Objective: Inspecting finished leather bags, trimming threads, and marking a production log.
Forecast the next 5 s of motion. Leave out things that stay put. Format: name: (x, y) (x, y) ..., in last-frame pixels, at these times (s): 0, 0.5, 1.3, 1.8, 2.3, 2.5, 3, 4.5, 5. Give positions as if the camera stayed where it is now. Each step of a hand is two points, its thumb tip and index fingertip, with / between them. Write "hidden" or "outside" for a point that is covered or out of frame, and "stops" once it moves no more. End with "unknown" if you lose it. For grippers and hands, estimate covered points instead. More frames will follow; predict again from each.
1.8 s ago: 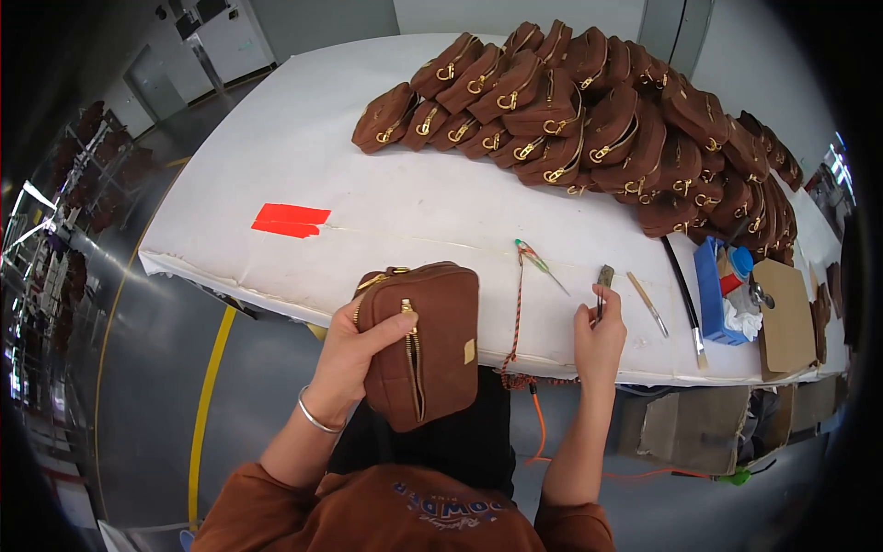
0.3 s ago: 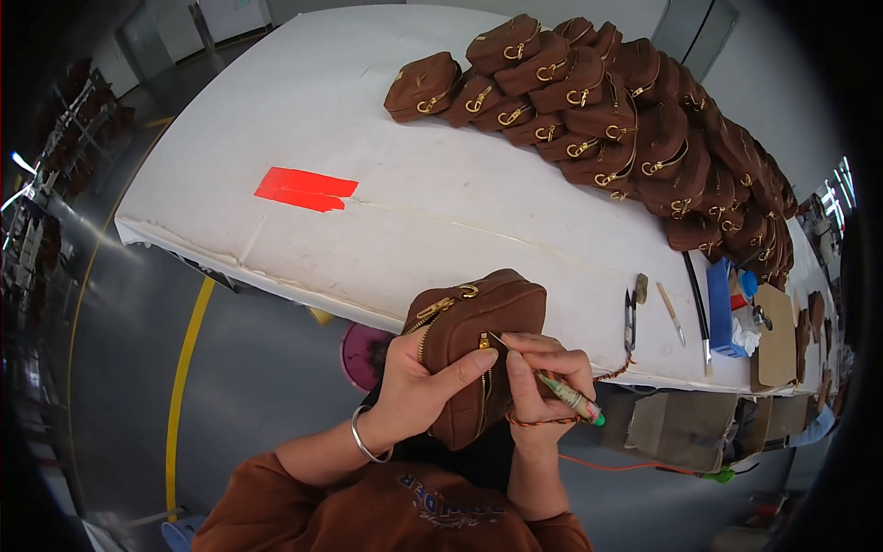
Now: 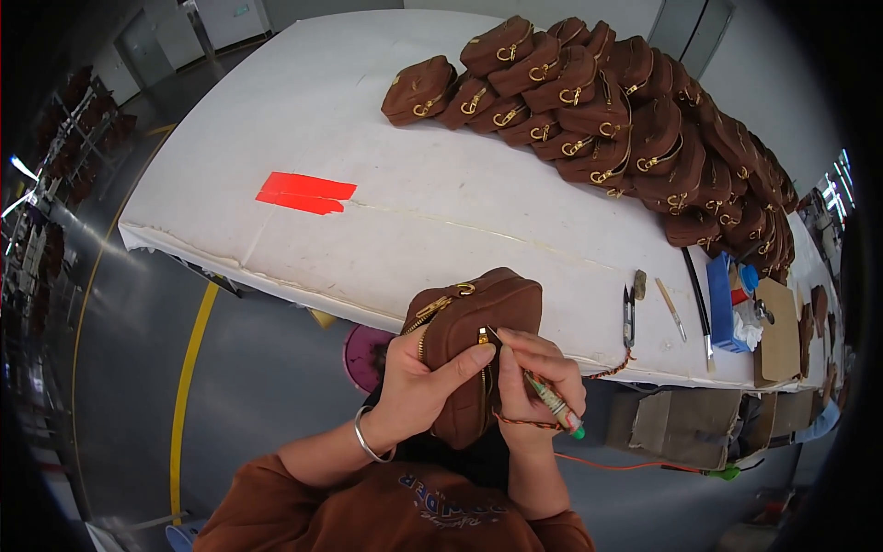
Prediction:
brown leather zip bag: (473, 351) (443, 342) (391, 294) (426, 329) (443, 394) (439, 393) (433, 397) (421, 394) (424, 408)
green-handled awl on a cord: (548, 396) (503, 344) (489, 342) (525, 349) (548, 340) (569, 319) (537, 366) (475, 405) (538, 344)
left hand: (485, 349)/(488, 328) (427, 298)/(436, 280) (394, 355)/(416, 333) (410, 365)/(431, 323) (450, 345)/(445, 340) (441, 326)/(436, 336) (440, 323)/(433, 344) (433, 307)/(430, 333) (446, 326)/(441, 358)
right hand: (501, 350)/(519, 353) (460, 313)/(469, 310) (446, 311)/(443, 315) (463, 340)/(457, 322) (482, 335)/(488, 351) (538, 296)/(512, 309) (481, 360)/(493, 349) (439, 361)/(434, 355) (475, 346)/(489, 339)

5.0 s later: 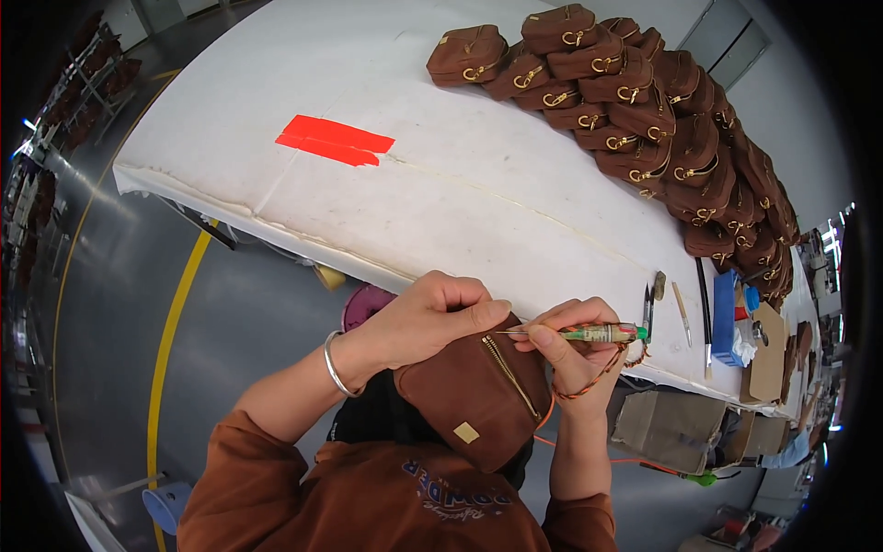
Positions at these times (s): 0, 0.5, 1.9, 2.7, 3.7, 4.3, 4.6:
brown leather zip bag: (472, 389) (467, 376) (483, 232) (496, 222) (485, 248) (542, 244) (465, 235)
green-handled awl on a cord: (596, 333) (552, 373) (621, 258) stops
left hand: (507, 304)/(491, 336) (494, 281)/(494, 313) (428, 253)/(433, 259) (456, 173)/(452, 199) (466, 205)/(513, 223) (475, 280)/(478, 271) (419, 185)/(450, 190)
right hand: (536, 328)/(551, 322) (505, 331)/(514, 331) (475, 307)/(481, 298) (527, 272)/(569, 218) (550, 258)/(567, 223) (653, 224)/(648, 187) (543, 255)/(539, 233)

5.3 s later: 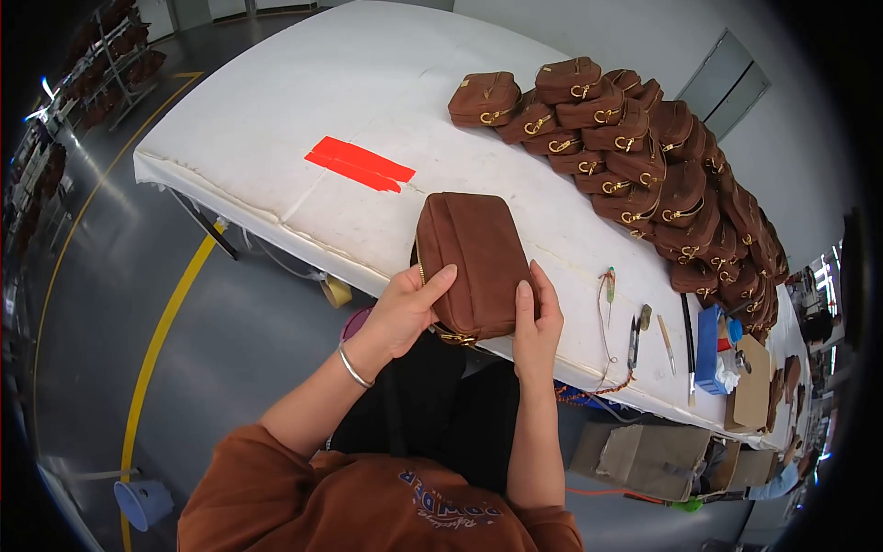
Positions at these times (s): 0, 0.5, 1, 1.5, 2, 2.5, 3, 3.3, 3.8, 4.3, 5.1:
brown leather zip bag: (472, 265) (470, 266) (470, 268) (481, 255) (490, 249) (492, 245) (446, 181) (339, 107) (330, 115) stops
brown leather zip bag: (484, 99) (484, 99) (484, 99) (484, 99) (484, 99) (484, 99) (484, 99) (484, 99) (498, 94) (489, 120) (543, 252)
left hand: (450, 266)/(462, 256) (450, 293)/(448, 290) (363, 293)/(357, 289) (478, 309)/(470, 298) (447, 220)/(472, 259) (453, 219)/(487, 237) (388, 156)/(374, 180) (304, 88)/(302, 112) (479, 103)/(506, 91) (493, 133)/(491, 119) (553, 284)/(563, 235)
right hand: (532, 283)/(533, 265) (526, 287)/(528, 268) (527, 288)/(529, 269) (556, 279)/(549, 254) (543, 260)/(553, 235) (556, 245)/(568, 220) (570, 219)/(576, 202) (527, 256)/(532, 243) (525, 266)/(523, 252) (527, 261)/(526, 245) (550, 299)/(592, 241)

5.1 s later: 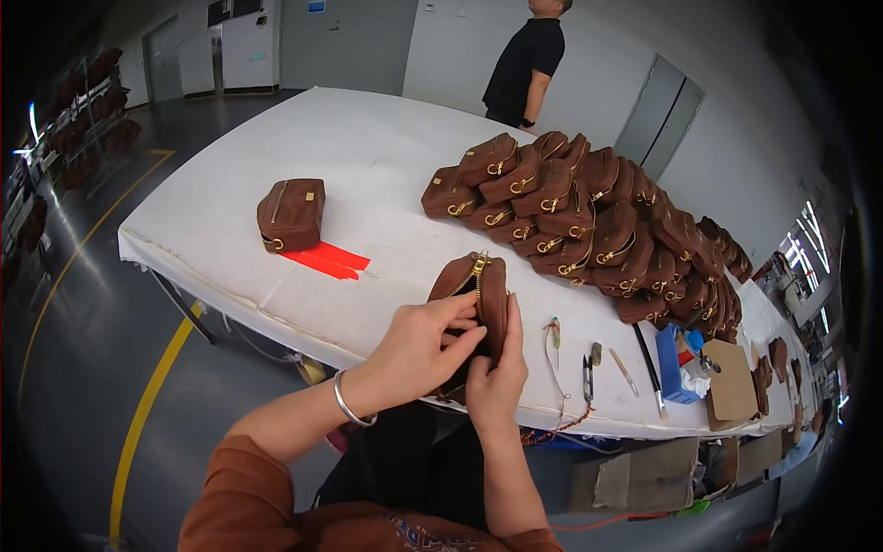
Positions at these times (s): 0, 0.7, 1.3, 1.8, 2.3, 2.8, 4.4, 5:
brown leather zip bag: (469, 315) (468, 345) (472, 344) (473, 343) (481, 345) (473, 333) (442, 300) (400, 300)
left hand: (478, 339)/(483, 298) (428, 334)/(439, 315) (431, 348)/(450, 316) (434, 352)/(450, 317) (433, 352)/(446, 319) (433, 320)/(430, 315) (433, 298)/(433, 262) (391, 305)/(381, 258)
right hand: (486, 352)/(512, 298) (440, 365)/(439, 348) (457, 339)/(459, 327) (470, 326)/(473, 317) (458, 345)/(457, 329) (528, 342)/(528, 334) (528, 336)/(524, 331) (411, 373)/(409, 363)

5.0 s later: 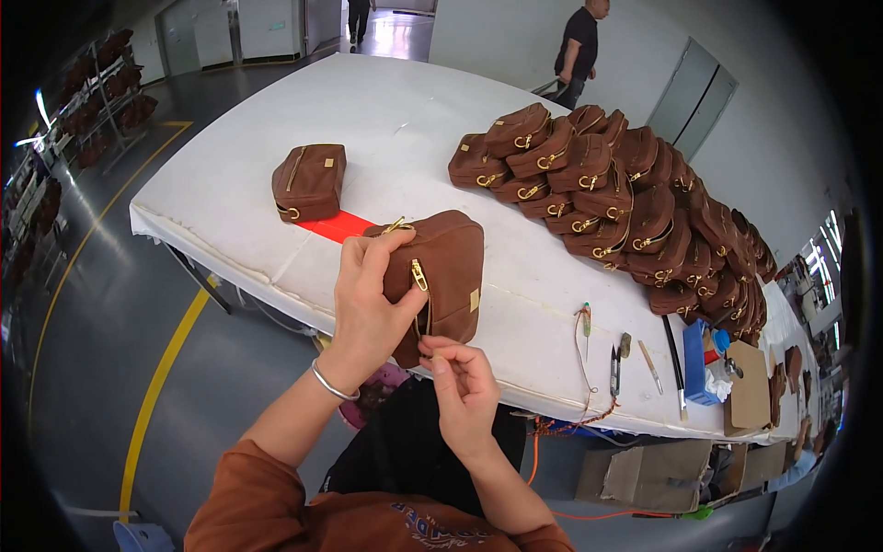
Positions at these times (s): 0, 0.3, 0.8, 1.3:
brown leather zip bag: (430, 283) (429, 286) (455, 289) (483, 329)
left hand: (419, 286)/(410, 234) (409, 281)/(411, 246) (441, 287)/(447, 251) (459, 326)/(455, 325)
right hand: (436, 361)/(435, 351) (414, 371)/(416, 362) (423, 358)/(429, 348) (478, 326)/(483, 317)

